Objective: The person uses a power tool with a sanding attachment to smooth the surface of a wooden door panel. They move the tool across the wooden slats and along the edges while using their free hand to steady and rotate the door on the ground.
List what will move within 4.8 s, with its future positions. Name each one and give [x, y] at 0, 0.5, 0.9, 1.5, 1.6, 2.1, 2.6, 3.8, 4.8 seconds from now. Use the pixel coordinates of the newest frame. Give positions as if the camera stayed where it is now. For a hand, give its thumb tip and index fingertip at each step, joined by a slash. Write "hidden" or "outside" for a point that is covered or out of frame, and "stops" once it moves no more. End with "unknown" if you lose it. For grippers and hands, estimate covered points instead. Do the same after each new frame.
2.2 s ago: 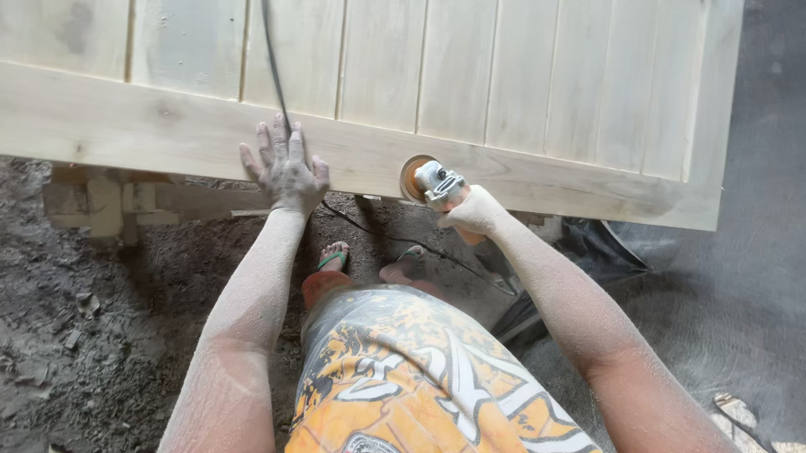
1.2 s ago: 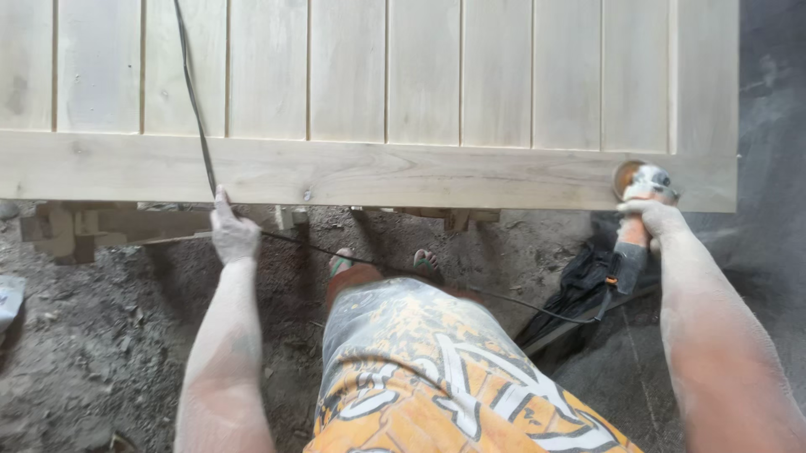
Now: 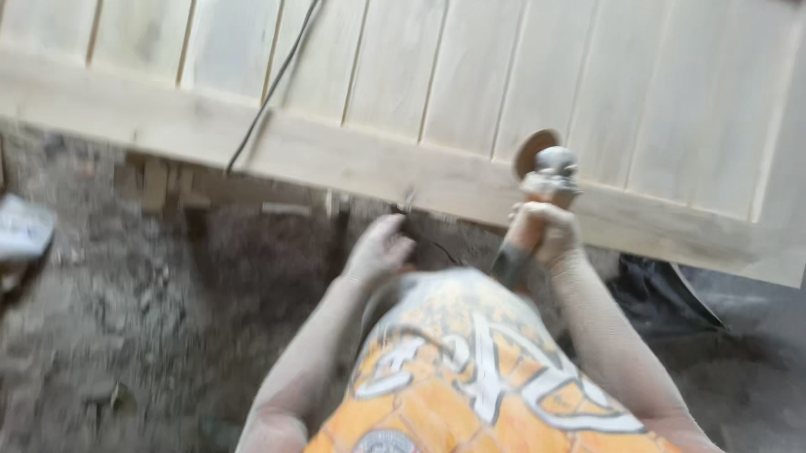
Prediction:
orange and silver angle grinder with sanding disc: [544, 193] [554, 195] [583, 244] [680, 249] [655, 248] [506, 233] [421, 201] [785, 271] [454, 204]
left hand: [408, 242]/[401, 218] [537, 254]/[521, 195] [594, 294]/[556, 247] [667, 308]/[646, 250] [654, 304]/[635, 259] [526, 289]/[481, 250] [446, 262]/[403, 233] [759, 322]/[758, 257] [476, 237]/[444, 211]
right hand: [531, 216]/[522, 205] [547, 220]/[531, 200] [585, 261]/[567, 248] [672, 266]/[649, 255] [646, 267]/[623, 261] [501, 251]/[484, 247] [413, 221]/[398, 215] [768, 278]/[741, 270] [450, 197]/[435, 194]

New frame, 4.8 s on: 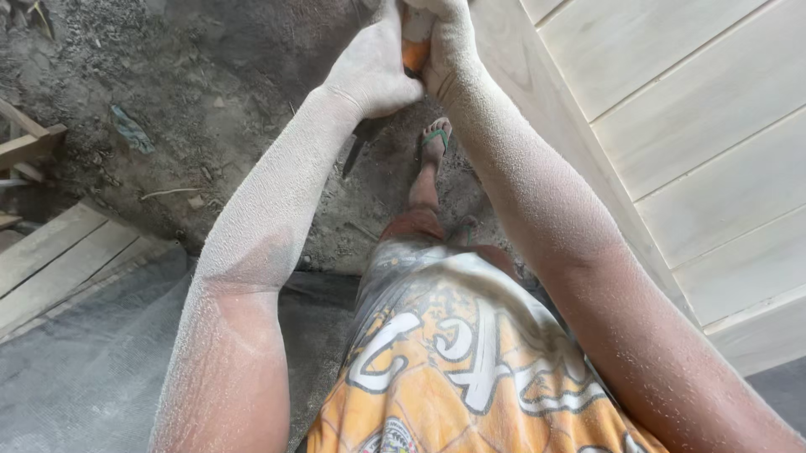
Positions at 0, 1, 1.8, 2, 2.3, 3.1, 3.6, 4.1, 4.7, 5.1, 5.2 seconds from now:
orange and silver angle grinder with sanding disc: [418, 23] [669, 358] [595, 220] [526, 105] outside [577, 193] [673, 407] [588, 291] outside outside outside
left hand: [410, 89]/[400, 22] [604, 381]/[658, 333] [533, 271]/[560, 196] [474, 182]/[482, 88] [374, 50]/outside [524, 252]/[546, 171] [608, 422]/[661, 385] [538, 338]/[557, 271] [345, 71]/outside [320, 12]/outside [370, 64]/outside
right hand: [417, 4]/outside [652, 359]/[648, 329] [572, 231]/[563, 203] [494, 124]/[494, 90] outside [554, 199]/[547, 167] [661, 402]/[665, 379] [566, 293]/[564, 269] outside outside outside

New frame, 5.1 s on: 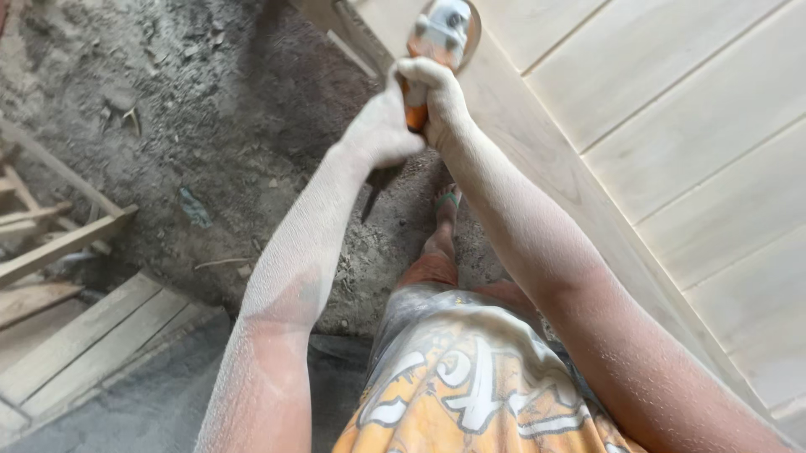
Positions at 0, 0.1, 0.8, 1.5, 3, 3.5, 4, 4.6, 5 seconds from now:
orange and silver angle grinder with sanding disc: [432, 55] [475, 102] [690, 370] outside [678, 417] outside [631, 376] [562, 263] [679, 406]
left hand: [414, 147]/[397, 79] [453, 182]/[445, 132] [633, 408]/[664, 352] outside outside/[656, 398] outside [589, 427]/[598, 363] [537, 323]/[526, 259] [626, 443]/[656, 382]
right hand: [407, 72]/[401, 63] [449, 114]/[441, 102] [672, 368]/[664, 345] outside [655, 418]/[646, 393] outside [610, 384]/[600, 359] [540, 266]/[532, 251] [664, 409]/[657, 387]

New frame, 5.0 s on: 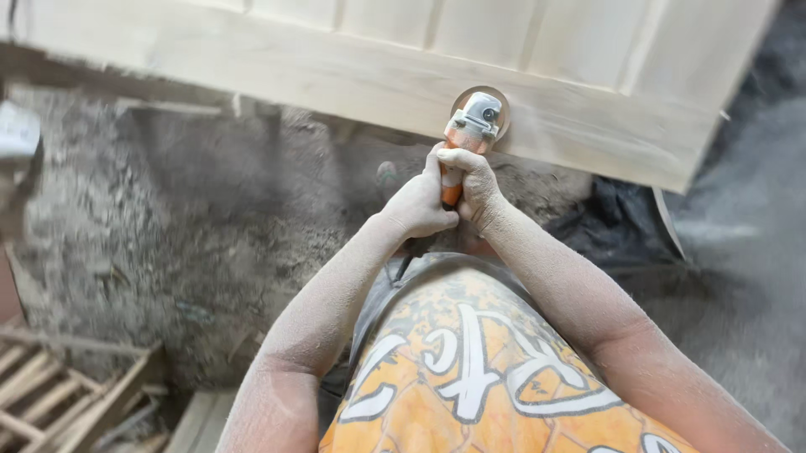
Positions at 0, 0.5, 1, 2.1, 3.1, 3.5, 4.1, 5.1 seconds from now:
orange and silver angle grinder with sanding disc: [466, 142] [681, 194] [454, 149] [400, 159] [369, 135] [208, 98] [401, 131] [689, 223]
left hand: [454, 213]/[435, 138] [620, 253]/[647, 180] [445, 219]/[420, 149] [416, 226]/[375, 173] [376, 207]/[340, 148] [236, 163]/[198, 122] [405, 202]/[378, 146] [615, 284]/[604, 242]
right hand: [445, 153]/[442, 142] [659, 192]/[647, 174] [433, 162]/[427, 151] [385, 177]/[381, 165] [349, 152]/[345, 145] [189, 114]/[197, 108] [382, 144]/[381, 139] [675, 224]/[675, 208]

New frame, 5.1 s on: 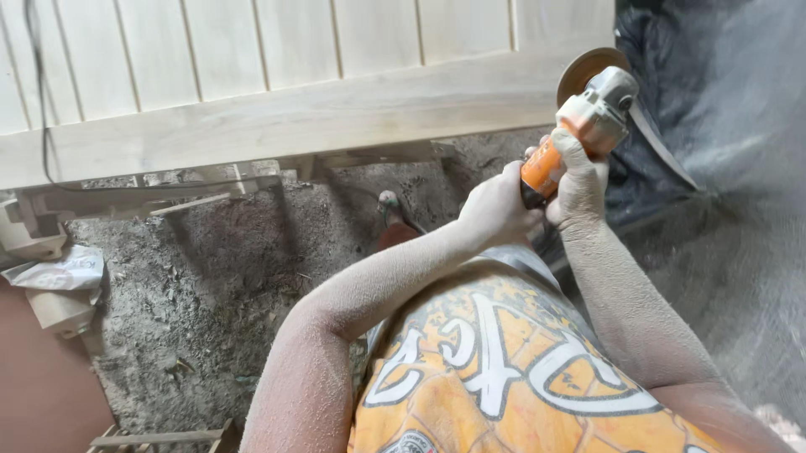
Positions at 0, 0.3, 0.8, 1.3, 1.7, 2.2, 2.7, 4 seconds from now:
orange and silver angle grinder with sanding disc: [579, 132] [512, 109] [413, 139] [412, 133] [411, 133] [410, 111] [420, 124] [486, 100]
left hand: [542, 212]/[524, 179] [452, 195]/[449, 168] [207, 93]/[194, 87] [210, 77]/[192, 60] [209, 81]/[194, 66] [201, 74]/[190, 58] [200, 73]/[192, 59] [205, 79]/[199, 67]
right hand: [560, 136]/[564, 124] [489, 129]/[498, 104] [394, 160]/[411, 147] [394, 144]/[409, 140] [392, 143]/[407, 137] [390, 115]/[407, 109] [397, 134]/[417, 130] [462, 115]/[481, 108]

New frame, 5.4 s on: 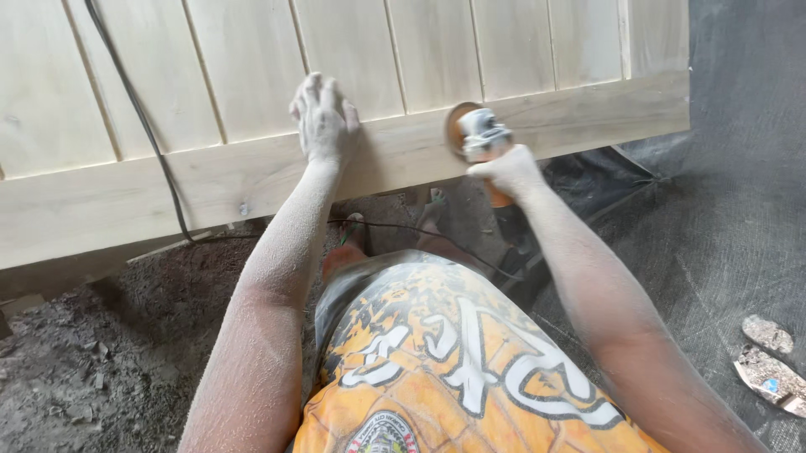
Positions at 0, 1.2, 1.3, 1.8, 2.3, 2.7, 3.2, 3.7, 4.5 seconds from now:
orange and silver angle grinder with sanding disc: [490, 154] [689, 116] [688, 120] [578, 104] [356, 220] [462, 209] [452, 200] [365, 222] [422, 215]
black power cord: [185, 233] [185, 233] [185, 233] outside outside stops
left hand: [345, 107]/[322, 82] [203, 144]/[149, 148] [202, 153]/[144, 159] [41, 127]/outside [15, 212]/outside [12, 211]/outside [18, 205]/outside [29, 207]/[11, 198] [31, 207]/[12, 197]
right hand: [473, 173]/[485, 165] [670, 120]/[679, 115] [673, 120]/[680, 115] [553, 118]/[563, 111] [340, 246]/[353, 226] [442, 218]/[456, 207] [427, 204]/[438, 196] [347, 246]/[365, 227] [401, 227]/[419, 212]

